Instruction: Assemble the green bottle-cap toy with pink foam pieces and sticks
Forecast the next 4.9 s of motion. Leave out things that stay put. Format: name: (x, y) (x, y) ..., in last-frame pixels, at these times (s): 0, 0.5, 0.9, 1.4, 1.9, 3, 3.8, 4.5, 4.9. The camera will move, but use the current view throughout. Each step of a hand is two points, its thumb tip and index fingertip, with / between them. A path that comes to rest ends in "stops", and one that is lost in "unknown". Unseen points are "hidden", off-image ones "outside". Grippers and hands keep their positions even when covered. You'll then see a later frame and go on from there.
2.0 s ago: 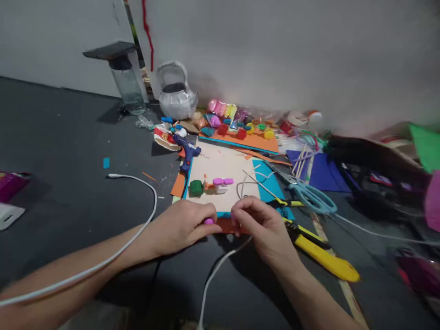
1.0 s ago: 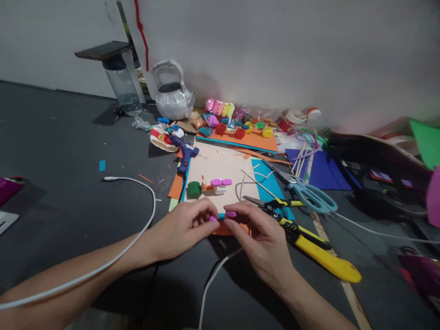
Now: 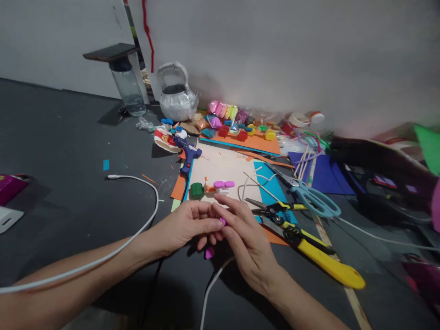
left hand: (228, 223)/(224, 230) (226, 219)/(223, 230) (225, 215)/(221, 228) (228, 221)/(222, 226) (226, 222)/(221, 226) (225, 220)/(220, 220) (224, 213)/(222, 215) (226, 218)/(224, 220) (228, 218)/(221, 214)
right hand: (223, 226)/(210, 205) (223, 225)/(214, 212) (220, 226)/(216, 216) (222, 222)/(221, 221) (225, 224)/(224, 225) (224, 223)/(220, 222) (227, 220)/(221, 219) (221, 224)/(220, 226) (222, 223)/(222, 218)

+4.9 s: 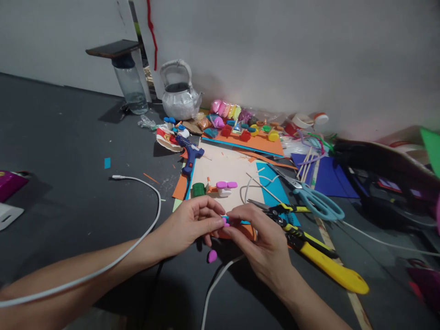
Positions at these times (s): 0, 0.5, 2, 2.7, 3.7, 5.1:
left hand: (232, 220)/(224, 216) (233, 220)/(227, 221) (232, 224)/(228, 228) (229, 220)/(226, 230) (229, 220)/(221, 228) (229, 216)/(226, 223)

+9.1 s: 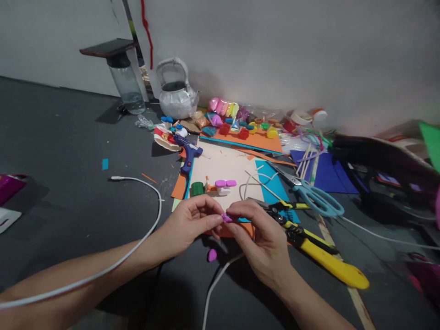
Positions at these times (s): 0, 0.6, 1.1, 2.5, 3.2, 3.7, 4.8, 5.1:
left hand: (228, 218)/(222, 217) (228, 216)/(222, 218) (229, 216)/(222, 218) (230, 216)/(220, 217) (232, 220)/(225, 220) (231, 224)/(227, 228) stops

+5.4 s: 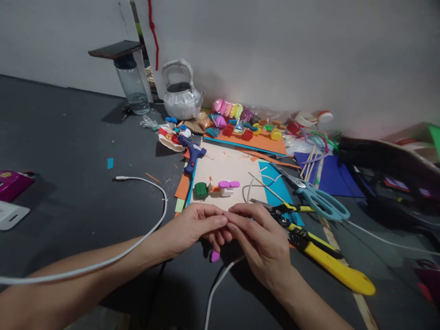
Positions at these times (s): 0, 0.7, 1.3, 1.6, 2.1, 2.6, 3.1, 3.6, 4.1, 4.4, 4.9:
small pink foam clay piece: (231, 222) (227, 219) (228, 222) (227, 222) (227, 220) (228, 223) (229, 236) (230, 250) stops
pink foam clay lump: (214, 256) (214, 256) (214, 256) (214, 256) (214, 256) (214, 256) (215, 257) (228, 228) (231, 230) (231, 226) (227, 223)
left hand: (233, 217)/(231, 231) (235, 219)/(236, 218) (236, 229)/(240, 221) (239, 226)/(238, 235) (236, 221)/(235, 238) (235, 219)/(236, 225) (218, 272)/(214, 254) (234, 228)/(231, 227) (237, 230)/(236, 226) (236, 223)/(233, 228) (237, 223)/(234, 228)
right hand: (232, 223)/(222, 215) (233, 225)/(223, 207) (234, 223)/(226, 219) (234, 224)/(224, 221) (230, 224)/(222, 216) (230, 225)/(223, 220) (228, 245)/(227, 252) (226, 236)/(229, 246) (231, 229)/(226, 225) (232, 228)/(225, 221) (235, 227)/(225, 219)

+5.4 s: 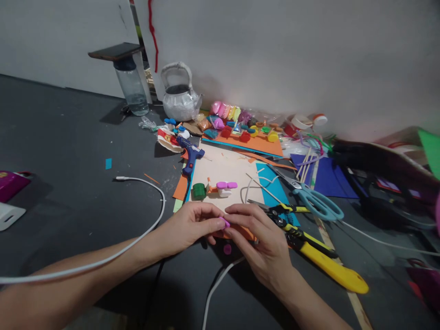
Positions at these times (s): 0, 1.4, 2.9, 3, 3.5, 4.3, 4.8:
right hand: (228, 227)/(222, 218) (228, 231)/(215, 213) (228, 228)/(220, 199) (228, 229)/(218, 201) (224, 232)/(221, 198) (225, 234)/(215, 204) (226, 228)/(221, 211)

